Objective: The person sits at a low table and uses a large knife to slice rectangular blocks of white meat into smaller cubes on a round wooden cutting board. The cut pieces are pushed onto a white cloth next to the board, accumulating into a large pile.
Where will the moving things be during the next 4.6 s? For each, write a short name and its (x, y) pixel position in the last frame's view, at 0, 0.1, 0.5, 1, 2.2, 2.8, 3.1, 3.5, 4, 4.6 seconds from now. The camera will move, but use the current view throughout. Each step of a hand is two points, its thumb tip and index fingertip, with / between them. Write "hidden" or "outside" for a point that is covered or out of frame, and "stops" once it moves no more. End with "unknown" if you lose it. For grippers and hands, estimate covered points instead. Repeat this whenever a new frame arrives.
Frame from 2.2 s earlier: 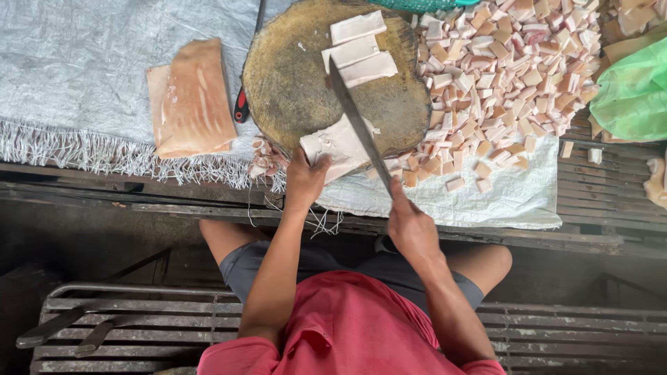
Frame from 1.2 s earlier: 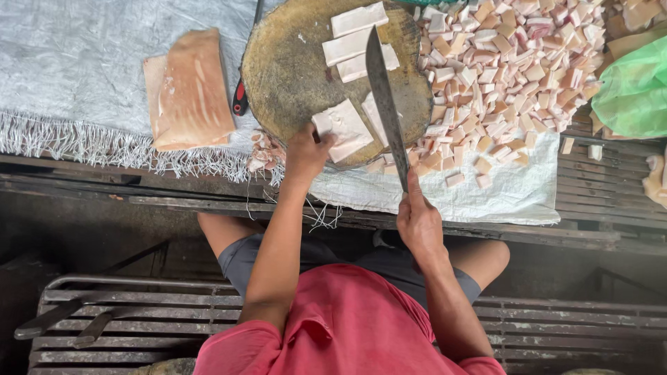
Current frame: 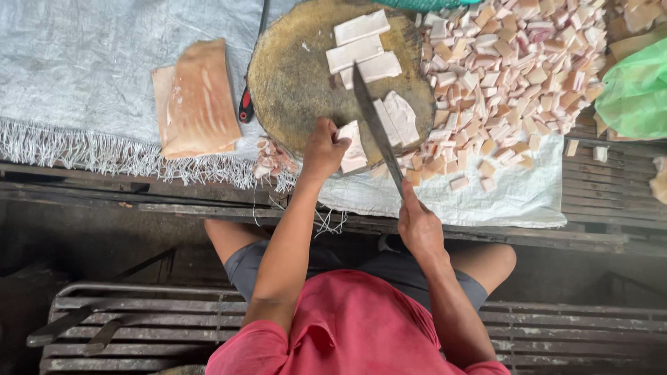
large knife: (378, 133) (401, 131) (444, 136) (447, 141) (396, 120) (442, 119) (364, 143) (361, 143) (351, 149) (361, 145)
stacked pork rind strips: (397, 119) (397, 119) (422, 111) (408, 53) (359, 48) stops
left hand: (346, 141)/(332, 128) (351, 135)/(335, 112) (379, 123)/(417, 104) (383, 82)/(383, 60) (320, 166)/(336, 150) (324, 167)/(338, 152) (325, 167)/(338, 151) (326, 167)/(339, 151) (330, 165)/(338, 155) (312, 102)/(314, 90)
right hand: (404, 207)/(407, 180) (415, 208)/(424, 180) (439, 198)/(453, 173) (437, 199)/(455, 176) (416, 210)/(428, 182) (434, 212)/(454, 185) (397, 215)/(399, 185) (395, 217)/(400, 187) (388, 221)/(389, 190) (392, 220)/(395, 190)

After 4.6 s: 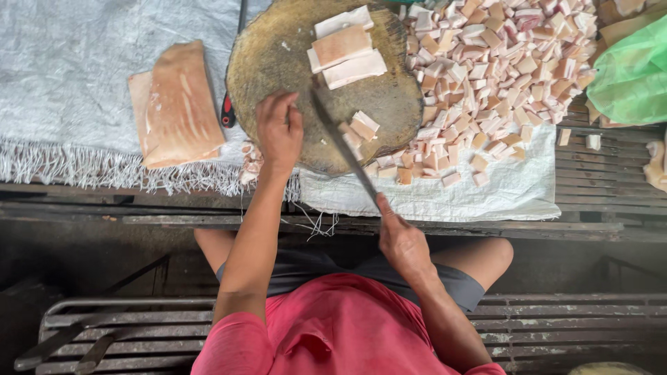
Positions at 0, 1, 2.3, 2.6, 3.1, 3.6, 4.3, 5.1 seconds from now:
large knife: (346, 149) (419, 123) (368, 132) (350, 147) (345, 156) (440, 120) (433, 109) (433, 111)
stacked pork rind strips: (342, 46) (360, 99) (339, 145) (342, 145) hidden hidden hidden hidden
white pork fat strip: (354, 70) (354, 70) (354, 70) (354, 70) (354, 70) (359, 69) (356, 137) (355, 142)
left hand: (293, 109)/(294, 96) (347, 114)/(344, 105) (336, 161)/(329, 141) (339, 161)/(329, 144) (304, 110)/(300, 103) (350, 90)/(348, 61) (336, 158)/(335, 134) (342, 165)/(339, 144)
right hand: (383, 223)/(383, 193) (418, 199)/(432, 168) (398, 213)/(402, 182) (390, 220)/(391, 188) (384, 228)/(386, 197) (437, 196)/(453, 168) (429, 205)/(448, 182) (429, 210)/(446, 186)

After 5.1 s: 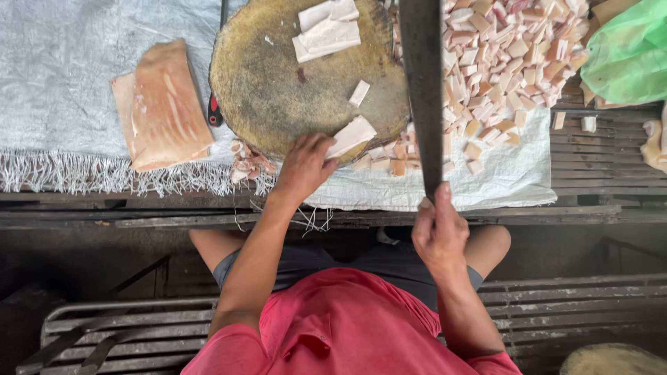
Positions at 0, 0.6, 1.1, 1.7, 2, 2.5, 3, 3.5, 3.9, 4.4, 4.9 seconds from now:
large knife: (427, 104) (409, 105) (391, 108) (342, 139) (358, 129) (430, 106) (428, 114) (376, 131) (427, 114) (424, 110) (410, 115)
white pork fat strip: (349, 138) (341, 142) (339, 141) (332, 145) hidden hidden hidden hidden hidden hidden hidden
white pork fat strip: (326, 40) (326, 40) (326, 40) (326, 40) (326, 40) (345, 32) (352, 66) (345, 143) (342, 146) (338, 146) (335, 144)
left hand: (337, 161)/(333, 140) (326, 168)/(323, 150) (329, 161)/(326, 145) (328, 164)/(326, 148) (310, 135)/(311, 122) (332, 54)/(330, 20) (333, 81)/(331, 63) (329, 159)/(332, 139) (330, 165)/(323, 147) (333, 168)/(325, 152) (333, 167)/(325, 155)
right hand: (425, 205)/(441, 181) (410, 206)/(421, 179) (401, 208)/(410, 183) (381, 216)/(380, 185) (391, 221)/(396, 189) (433, 171)/(449, 143) (422, 172)/(439, 147) (396, 208)/(407, 175) (421, 211)/(441, 187) (426, 211)/(445, 183) (418, 216)/(433, 188)

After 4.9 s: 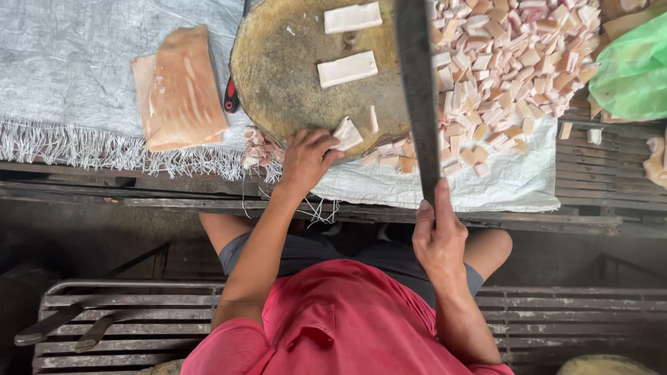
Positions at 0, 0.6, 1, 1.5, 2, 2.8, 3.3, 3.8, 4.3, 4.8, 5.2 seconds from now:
large knife: (422, 109) (387, 114) (371, 123) (425, 133) (429, 110) (392, 116) (372, 131) (354, 142) (353, 157) (418, 118) (416, 116)
white pork fat strip: (347, 69) (347, 69) (347, 69) (357, 67) (367, 128) (356, 136) (354, 139) (348, 142) hidden hidden hidden
white pork fat strip: (352, 18) (352, 18) (352, 18) (352, 18) (352, 18) (352, 18) (352, 18) (352, 18) (352, 18) (367, 41) (358, 134)
left hand: (342, 159)/(335, 146) (342, 158)/(330, 140) (281, 115)/(279, 98) (353, 92)/(341, 56) (352, 148)/(349, 120) (325, 155)/(334, 142) (327, 153)/(336, 142) (333, 154)/(338, 144) (294, 75)/(299, 50) (352, 64)/(352, 39) (347, 154)/(343, 127)
right hand: (424, 210)/(441, 182) (402, 210)/(411, 183) (401, 216)/(406, 184) (430, 200)/(442, 172) (432, 203)/(450, 173) (410, 204)/(421, 175) (400, 212)/(409, 179) (391, 219)/(393, 188) (392, 222)/(397, 188) (426, 188)/(439, 160) (424, 200)/(438, 169)

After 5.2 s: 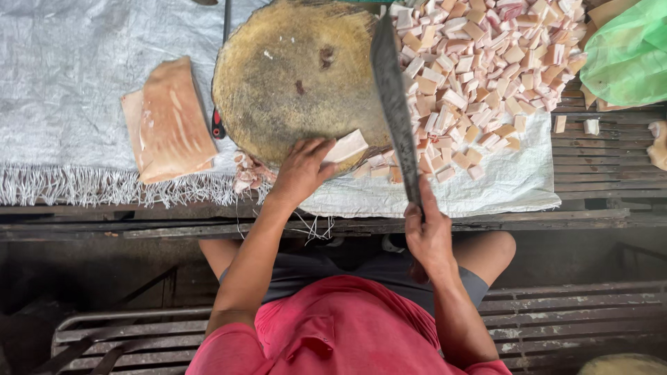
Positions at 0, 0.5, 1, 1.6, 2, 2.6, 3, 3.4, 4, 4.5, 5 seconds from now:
large knife: (400, 125) (368, 135) (368, 140) (391, 122) (354, 138) (452, 115) (433, 109) (265, 113) (215, 134) (251, 107) (425, 129)
white pork fat strip: (345, 147) (337, 150) (338, 151) (335, 154) (329, 153) hidden hidden hidden hidden hidden hidden
large pork skin slab: (173, 121) (173, 121) (173, 121) (173, 121) (173, 121) (173, 121) (173, 121) (173, 121) (187, 116) (154, 106) (363, 121)
left hand: (337, 167)/(331, 140) (323, 172)/(320, 152) (328, 171)/(324, 152) (331, 172)/(323, 155) (322, 173)/(318, 158) (406, 141)/(403, 108) (404, 132)/(409, 98) (225, 146)/(205, 125) (187, 140)/(174, 143) (171, 93)/(162, 92) (352, 152)/(360, 141)
right hand: (416, 208)/(427, 176) (401, 214)/(403, 181) (399, 222)/(401, 189) (410, 223)/(423, 193) (392, 224)/(392, 189) (455, 183)/(474, 157) (432, 180)/(443, 150) (293, 167)/(292, 137) (240, 175)/(239, 149) (273, 163)/(277, 132) (417, 198)/(434, 168)

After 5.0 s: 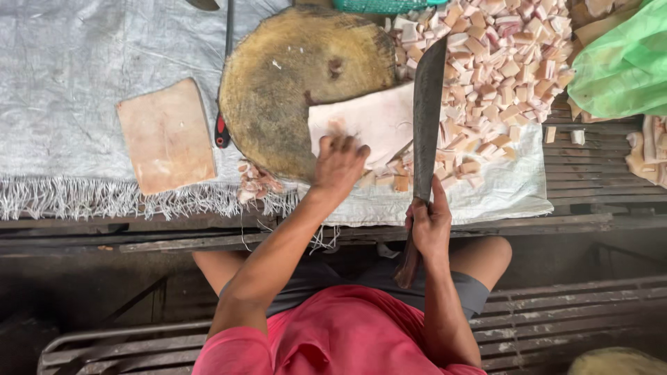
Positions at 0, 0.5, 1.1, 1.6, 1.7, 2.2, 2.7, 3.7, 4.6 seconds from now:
large knife: (425, 135) (388, 143) (369, 149) (572, 188) (370, 153) (341, 131) (359, 162) (389, 147) (369, 136)
large pork skin slab: (365, 127) (365, 128) (344, 139) (349, 137) (349, 134) (307, 155) (264, 114) stops
angular pork skin piece: hidden hidden hidden hidden hidden (371, 120) (371, 120) (347, 142) (352, 142)
left hand: (353, 158)/(361, 146) (341, 136)/(306, 121) (314, 147)/(304, 144) (318, 150)/(306, 146) (320, 150)/(306, 143) (298, 155)/(286, 138) (256, 106)/(237, 93) (333, 133)/(326, 118) (338, 136)/(333, 126)
right hand: (418, 203)/(434, 174) (404, 217)/(413, 189) (392, 223)/(398, 194) (430, 218)/(450, 189) (403, 222)/(411, 189) (370, 194)/(370, 160) (391, 229)/(393, 196) (410, 225)/(419, 195) (400, 220)/(400, 185)

